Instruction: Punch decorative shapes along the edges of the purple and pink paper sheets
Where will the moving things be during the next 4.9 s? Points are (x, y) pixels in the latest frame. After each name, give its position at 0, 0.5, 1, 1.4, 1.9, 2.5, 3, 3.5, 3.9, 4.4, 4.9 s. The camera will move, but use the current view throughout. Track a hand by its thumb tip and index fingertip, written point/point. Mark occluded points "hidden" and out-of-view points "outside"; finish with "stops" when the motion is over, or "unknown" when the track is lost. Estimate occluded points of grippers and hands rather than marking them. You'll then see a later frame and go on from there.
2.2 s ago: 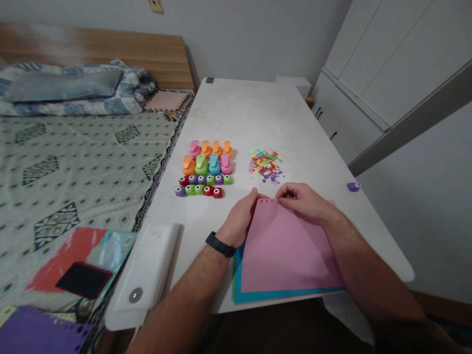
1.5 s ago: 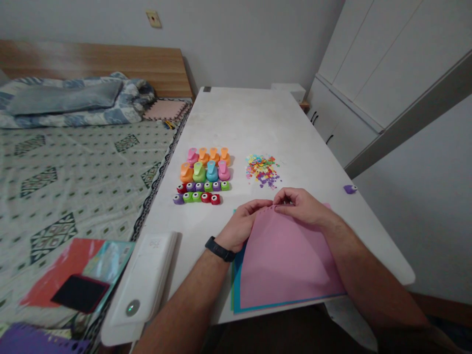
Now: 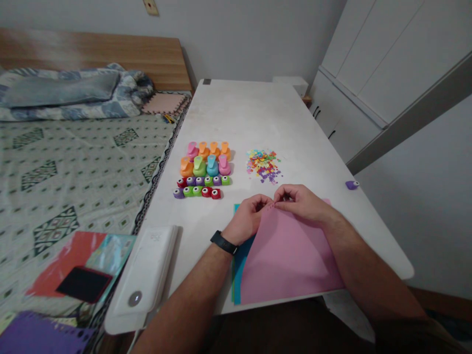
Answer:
small purple craft punch: (352, 185) (352, 185) (352, 185) (352, 185) (352, 185) (352, 185) (352, 185) (352, 185) (344, 179) (283, 192) (278, 195)
left hand: (280, 210)/(275, 209) (278, 205)/(273, 208) (269, 194)/(266, 193) (263, 185)/(263, 186) (249, 183)/(258, 192) (260, 210)/(259, 210) (258, 210)/(258, 210) (258, 209)/(257, 209) (258, 208)/(257, 208) (258, 207)/(257, 206) (258, 206)/(258, 204)
right hand: (277, 206)/(276, 204) (276, 205)/(276, 204) (276, 205)/(276, 204) (276, 205)/(276, 205) (277, 205)/(276, 205) (270, 197)/(263, 189) (286, 185)/(280, 176) (351, 179)/(354, 177) (342, 178)/(346, 178) (284, 196)/(284, 185) (277, 203)/(272, 191)

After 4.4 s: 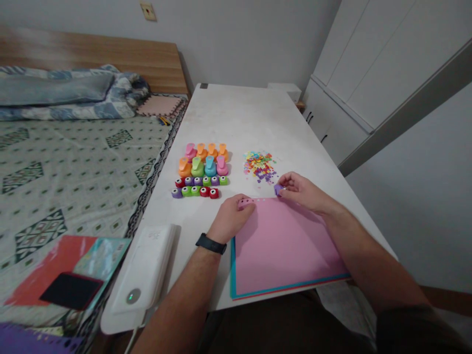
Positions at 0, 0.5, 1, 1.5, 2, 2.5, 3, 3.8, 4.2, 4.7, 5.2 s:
small purple craft punch: (279, 190) (274, 193) (272, 198) (271, 197) (272, 197) (272, 199) (272, 199) (272, 199) (273, 195) (278, 181) (274, 179)
right hand: (280, 194)/(279, 184) (273, 201)/(269, 190) (271, 206)/(268, 199) (271, 206)/(269, 200) (271, 206)/(269, 200) (271, 207)/(270, 201) (270, 208)/(269, 201) (269, 208)/(269, 203) (272, 202)/(270, 195) (281, 173)/(274, 183) (274, 170)/(272, 182)

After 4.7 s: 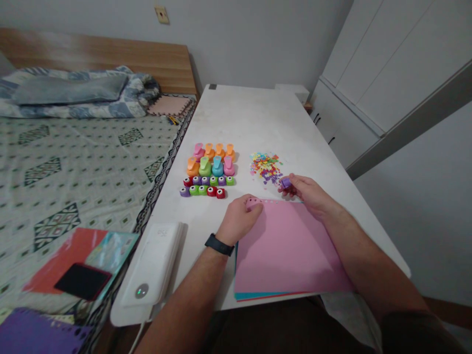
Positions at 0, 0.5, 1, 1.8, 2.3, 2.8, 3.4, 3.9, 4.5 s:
small purple craft punch: (286, 183) (282, 181) (284, 181) (268, 175) (269, 173) (278, 169) (294, 168) (308, 165) (311, 163)
right hand: (289, 176)/(281, 185) (282, 172)/(278, 184) (283, 174)/(281, 181) (269, 168)/(266, 176) (269, 164)/(267, 173) (278, 159)/(275, 169) (292, 167)/(290, 163) (305, 166)/(305, 161) (309, 162)/(311, 160)

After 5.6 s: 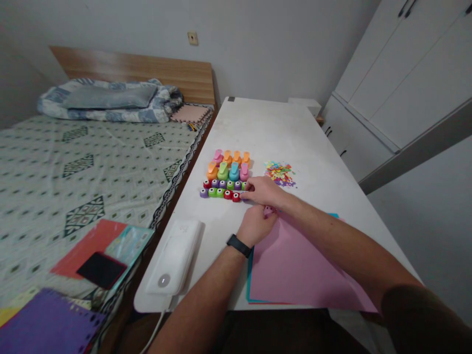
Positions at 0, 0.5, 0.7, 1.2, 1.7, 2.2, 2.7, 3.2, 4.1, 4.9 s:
pink paper sheet: (304, 259) (304, 258) (304, 258) (305, 260) (298, 259) (294, 259) (302, 253) stops
large pink lever punch: (218, 157) (218, 157) (218, 157) (218, 157) (218, 157) (216, 155) (267, 168) (300, 195) (299, 206) (298, 208)
right hand: (241, 196)/(246, 193) (248, 197)/(244, 194) (246, 197)/(244, 194) (246, 162)/(249, 162) (214, 149)/(227, 149) (212, 153)/(216, 151) (269, 160)/(272, 157) (302, 190)/(300, 186) (300, 201)/(296, 197) (296, 198)/(289, 200)

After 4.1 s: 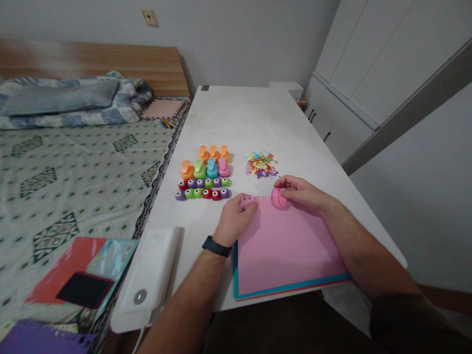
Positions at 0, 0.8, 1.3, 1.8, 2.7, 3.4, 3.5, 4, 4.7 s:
right hand: (280, 193)/(276, 188) (277, 189)/(270, 192) (275, 187)/(273, 196) (276, 188)/(276, 198) (276, 187)/(276, 197) stops

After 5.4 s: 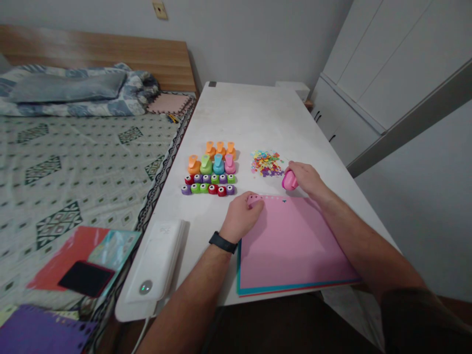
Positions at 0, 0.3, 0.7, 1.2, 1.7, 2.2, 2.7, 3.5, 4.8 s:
large pink lever punch: (290, 180) (290, 179) (286, 175) (286, 173) (293, 176) (295, 175) (296, 175) (304, 176) (302, 184)
left hand: (262, 202)/(261, 202) (261, 201)/(262, 202) (261, 202)/(261, 202) (260, 202)/(262, 202) (260, 202)/(262, 202) (261, 202)/(262, 202) (262, 202)/(263, 202) (263, 203)/(264, 204) (281, 224)/(288, 228)
right hand: (290, 162)/(285, 174) (288, 163)/(286, 173) (285, 165)/(285, 166) (282, 170)/(282, 168) (293, 165)/(293, 169) (298, 161)/(294, 168) (294, 162)/(295, 169) (302, 161)/(299, 168) (298, 170)/(301, 175)

